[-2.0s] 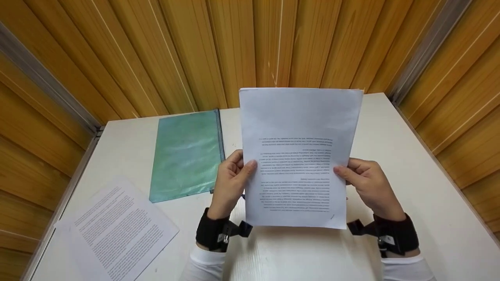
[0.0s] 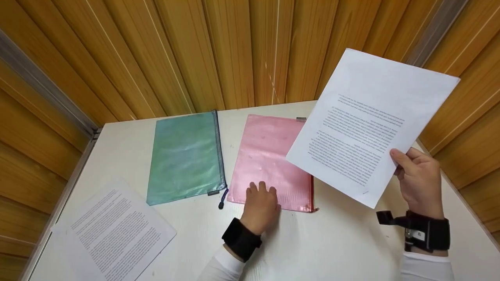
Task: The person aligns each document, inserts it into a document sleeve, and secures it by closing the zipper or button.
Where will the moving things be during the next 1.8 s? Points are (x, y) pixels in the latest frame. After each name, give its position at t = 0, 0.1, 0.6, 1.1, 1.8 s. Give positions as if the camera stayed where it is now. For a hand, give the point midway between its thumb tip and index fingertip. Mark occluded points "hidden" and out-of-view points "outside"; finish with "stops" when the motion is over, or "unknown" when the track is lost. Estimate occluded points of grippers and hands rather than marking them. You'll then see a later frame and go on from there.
left hand: (279, 203) (288, 205) (310, 210) (305, 206) (283, 196)

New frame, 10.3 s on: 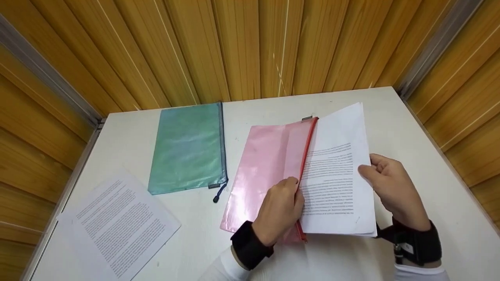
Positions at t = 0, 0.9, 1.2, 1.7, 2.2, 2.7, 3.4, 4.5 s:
stapled white printed document: (323, 173) (311, 174) (304, 177) (303, 178) (294, 175) (291, 176) (286, 179) (282, 182)
pink document sleeve with red zipper: (270, 176) (273, 179) (273, 180) (278, 180) (277, 177) (277, 179) (280, 183) (281, 185)
left hand: (304, 193) (309, 197) (310, 199) (308, 199) (313, 196) (314, 199) (314, 202) (315, 203)
right hand: (358, 163) (343, 165) (337, 168) (338, 177) (330, 177) (326, 180) (321, 184) (314, 188)

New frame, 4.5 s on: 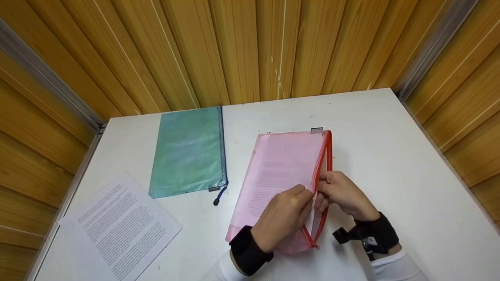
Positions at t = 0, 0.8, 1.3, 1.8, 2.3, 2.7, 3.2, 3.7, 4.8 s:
stapled white printed document: (281, 184) (280, 182) (281, 180) (276, 162) (285, 166) (286, 166) (287, 166) (287, 166) hidden
pink document sleeve with red zipper: (280, 187) (279, 184) (280, 181) (276, 162) (284, 166) stops
left hand: (314, 205) (302, 189) (306, 184) (306, 185) (309, 189) (309, 189) (310, 191) (309, 189) (306, 187)
right hand: (314, 189) (311, 226) (308, 221) (313, 191) (309, 191) (310, 195) (311, 193) (314, 193) (316, 190)

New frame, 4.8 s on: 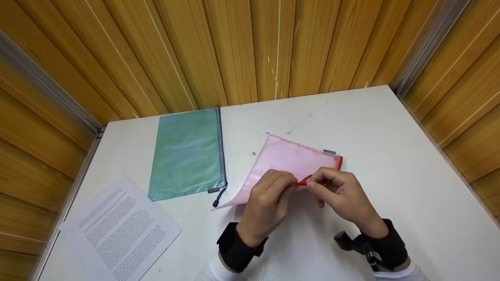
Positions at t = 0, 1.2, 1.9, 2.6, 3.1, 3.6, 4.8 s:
left hand: (303, 187) (295, 183) (291, 182) (289, 180) (285, 178) (283, 177) (279, 176)
right hand: (314, 190) (316, 186) (319, 183) (321, 181) (324, 178) (329, 176) (332, 173)

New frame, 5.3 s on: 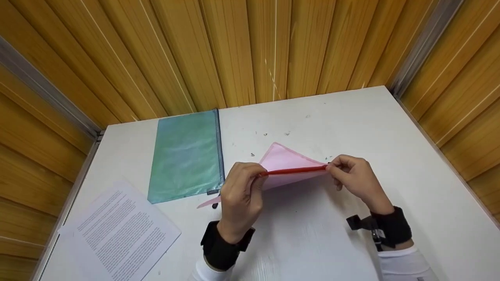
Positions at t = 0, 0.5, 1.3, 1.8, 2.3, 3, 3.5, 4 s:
left hand: (272, 176) (269, 174) (264, 172) (262, 172) stops
right hand: (332, 173) (335, 172) (338, 172) (341, 171) (347, 169) (349, 170) (351, 169) (353, 172)

